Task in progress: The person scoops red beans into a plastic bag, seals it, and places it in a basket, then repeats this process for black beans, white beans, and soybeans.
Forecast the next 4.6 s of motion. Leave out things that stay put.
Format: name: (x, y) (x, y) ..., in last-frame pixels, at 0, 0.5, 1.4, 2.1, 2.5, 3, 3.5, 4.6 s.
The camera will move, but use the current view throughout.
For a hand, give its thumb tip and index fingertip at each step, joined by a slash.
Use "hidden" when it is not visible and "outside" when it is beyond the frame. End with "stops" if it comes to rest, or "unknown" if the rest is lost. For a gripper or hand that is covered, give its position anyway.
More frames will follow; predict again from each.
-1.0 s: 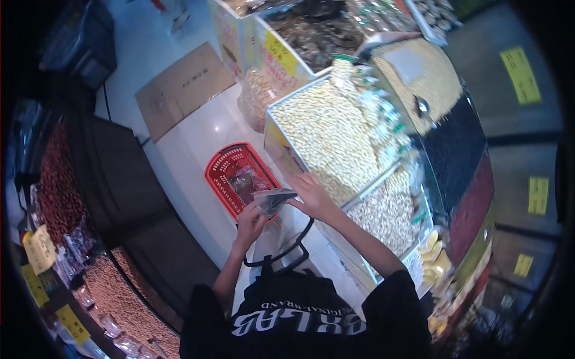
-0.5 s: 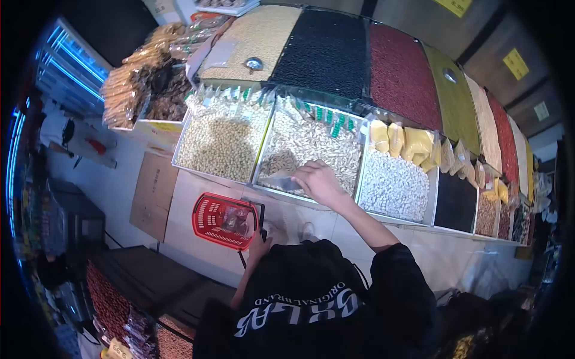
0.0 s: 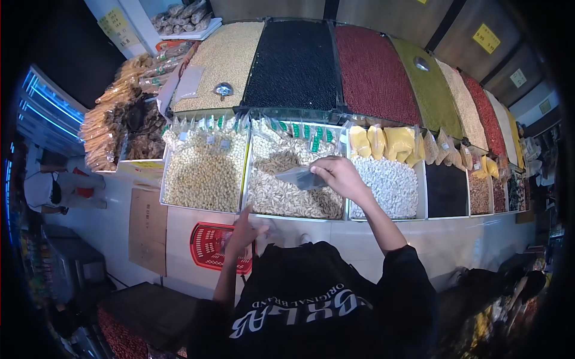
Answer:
clear plastic bag of black beans: (304, 178) (282, 156) (303, 163) (295, 176) (295, 177) (302, 173) (300, 153) (305, 77)
left hand: (265, 229)/(253, 207) (282, 167)/(281, 156) (298, 175)/(296, 168) (291, 162)/(292, 168) (296, 166)/(294, 173) (301, 163)/(303, 168) (296, 174)/(295, 165) (290, 80)/(288, 80)
right hand: (314, 168)/(315, 170) (288, 169)/(292, 155) (302, 174)/(305, 166) (302, 180)/(301, 177) (300, 173)/(301, 173) (303, 159)/(302, 174) (302, 148)/(302, 165) (320, 80)/(319, 78)

